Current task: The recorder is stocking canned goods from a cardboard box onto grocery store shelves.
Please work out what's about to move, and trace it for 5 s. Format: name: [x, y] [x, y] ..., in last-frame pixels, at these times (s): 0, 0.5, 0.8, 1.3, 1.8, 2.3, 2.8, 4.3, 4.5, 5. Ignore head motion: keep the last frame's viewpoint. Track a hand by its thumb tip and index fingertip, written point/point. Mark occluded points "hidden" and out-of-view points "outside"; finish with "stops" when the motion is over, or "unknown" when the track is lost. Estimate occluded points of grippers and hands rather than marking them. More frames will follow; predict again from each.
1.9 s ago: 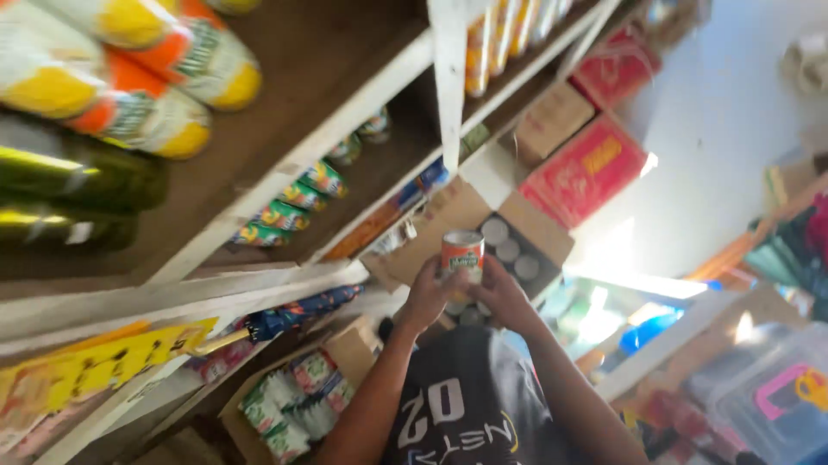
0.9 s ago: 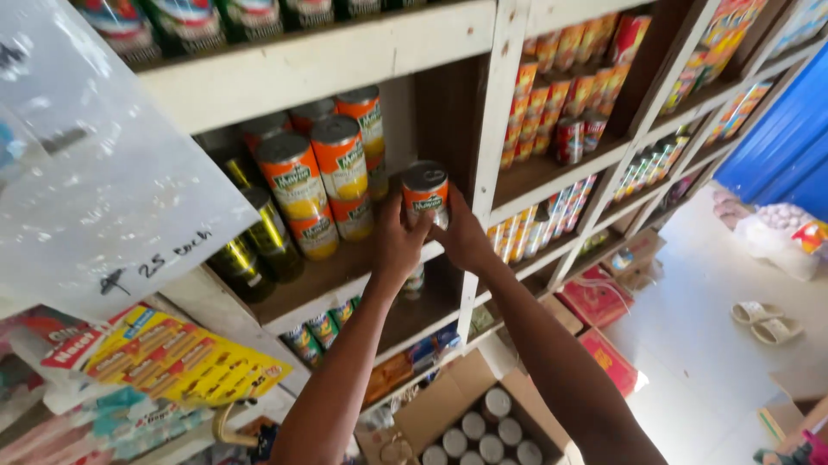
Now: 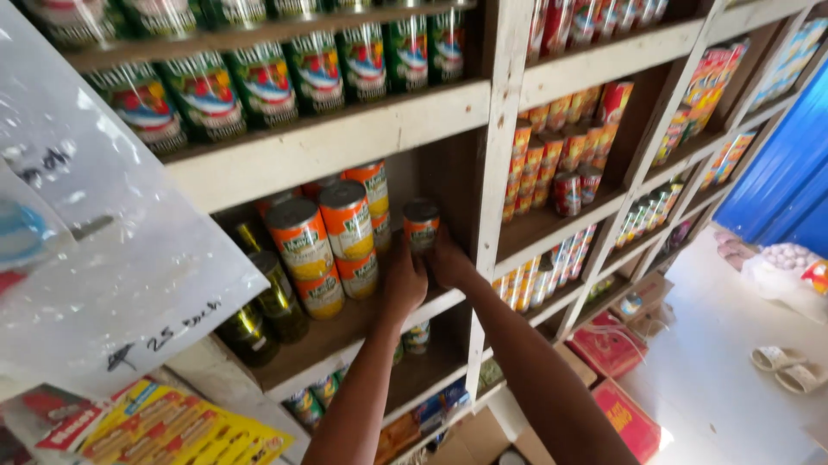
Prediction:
orange Mayon corn can: [422, 227] [413, 218] [413, 214] [411, 211] [410, 211] [401, 218] stops
left hand: [419, 258]/[407, 227] [417, 262]/[414, 237] [420, 253]/[414, 234] [420, 255]/[417, 235] [421, 252]/[420, 236] [432, 264]/[423, 241] outside outside outside outside
right hand: [419, 254]/[433, 219] [417, 245]/[429, 211] [424, 238]/[430, 228] [424, 239]/[430, 234] [432, 237]/[432, 231] [450, 313]/[451, 305] outside outside outside outside

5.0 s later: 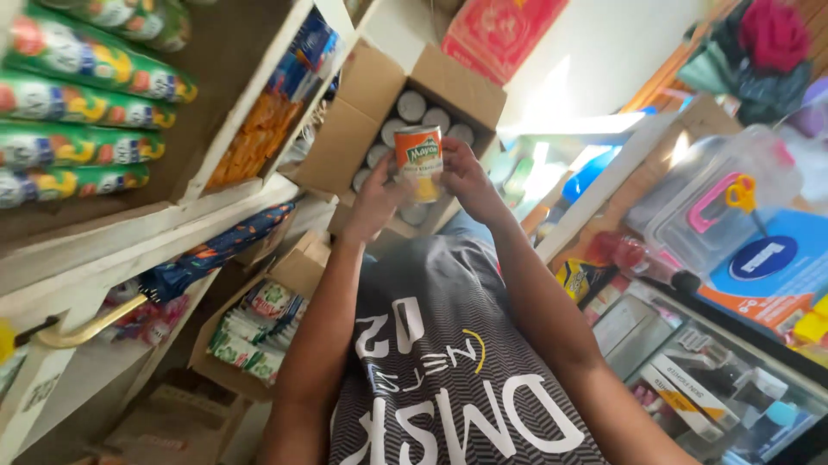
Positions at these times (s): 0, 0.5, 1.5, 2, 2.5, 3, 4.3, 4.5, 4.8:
orange Mayon corn can: [419, 164] [362, 135] hidden hidden hidden hidden hidden hidden hidden
left hand: [414, 180]/[406, 148] [364, 168]/[329, 101] outside unknown
right hand: [438, 174]/[437, 141] [396, 154]/[387, 75] unknown

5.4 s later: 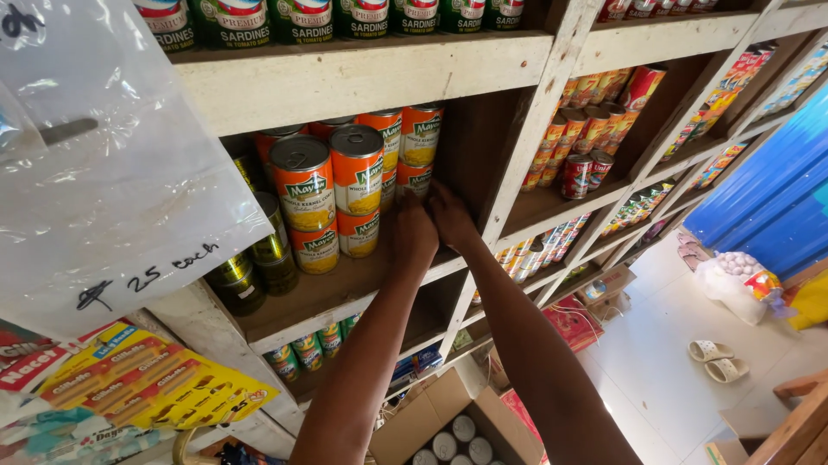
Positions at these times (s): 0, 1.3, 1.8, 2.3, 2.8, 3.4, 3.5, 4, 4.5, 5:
orange Mayon corn can: hidden outside outside outside outside outside outside outside [441, 463] [442, 426]
left hand: [423, 205]/[409, 188] [423, 241]/[417, 236] [443, 248]/[438, 242] [448, 254]/[443, 246] [430, 262]/[433, 258] outside outside outside [444, 462]/[420, 453] [435, 427]/[435, 403]
right hand: [433, 199]/[432, 180] outside outside outside outside outside outside outside outside [464, 425]/[449, 421]

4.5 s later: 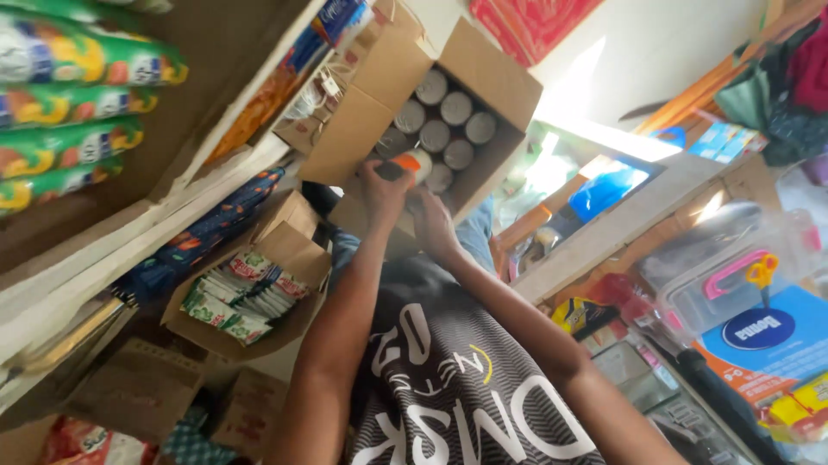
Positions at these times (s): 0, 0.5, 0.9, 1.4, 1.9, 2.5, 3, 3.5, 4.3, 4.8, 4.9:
orange Mayon corn can: [405, 168] [386, 182] [350, 191] outside hidden hidden hidden hidden hidden hidden hidden
orange Mayon corn can: [435, 134] hidden hidden hidden hidden hidden hidden hidden [428, 131] [423, 136] [418, 141]
left hand: [408, 169]/[378, 162] [373, 209]/[365, 162] [346, 225]/[311, 179] [80, 321]/outside unknown
right hand: [418, 211]/[419, 188] [418, 169]/[398, 155] [371, 220]/[355, 155] [101, 272]/outside unknown

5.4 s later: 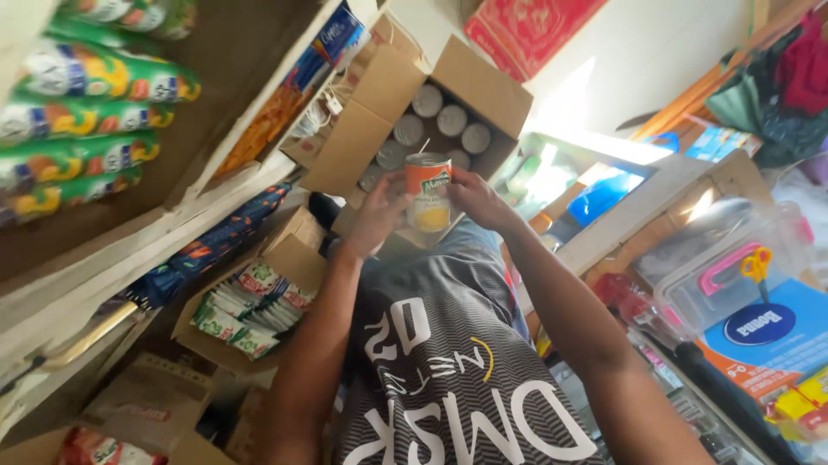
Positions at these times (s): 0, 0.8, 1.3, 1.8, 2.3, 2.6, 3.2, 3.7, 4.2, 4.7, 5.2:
orange Mayon corn can: [428, 192] [333, 198] outside hidden hidden hidden hidden hidden hidden hidden hidden
orange Mayon corn can: [409, 130] [409, 130] [409, 130] [409, 130] [409, 130] [409, 130] [409, 130] [409, 130] [409, 130] [407, 141] [426, 175]
left hand: [413, 199]/[412, 177] [340, 212]/[300, 157] [27, 154]/outside unknown
right hand: [443, 192]/[432, 178] [361, 233]/[343, 141] unknown

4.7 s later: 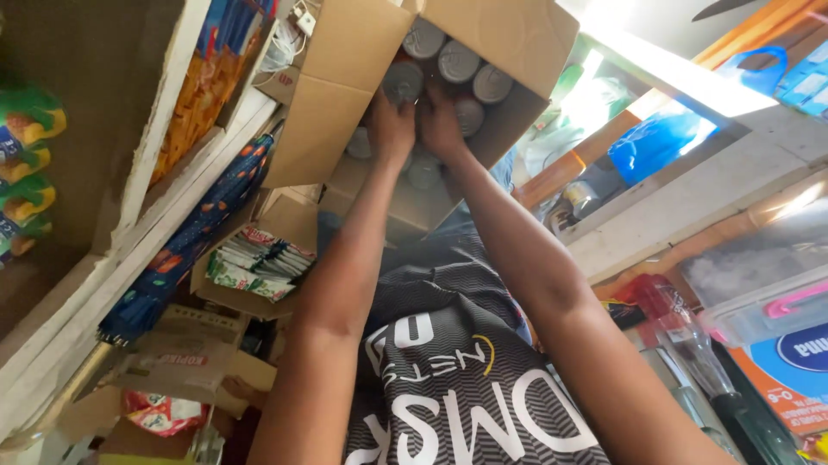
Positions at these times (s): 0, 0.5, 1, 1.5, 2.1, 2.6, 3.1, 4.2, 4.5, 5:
orange Mayon corn can: [402, 84] [425, 149] [352, 184] outside hidden hidden hidden hidden hidden hidden
orange Mayon corn can: [467, 116] hidden hidden hidden hidden hidden hidden [446, 103] [435, 107] [443, 119]
left hand: [409, 101]/[377, 71] [422, 165]/[391, 131] [340, 292]/[290, 252] unknown
right hand: [424, 104]/[421, 74] [470, 175]/[471, 137] [352, 311]/[343, 216] unknown

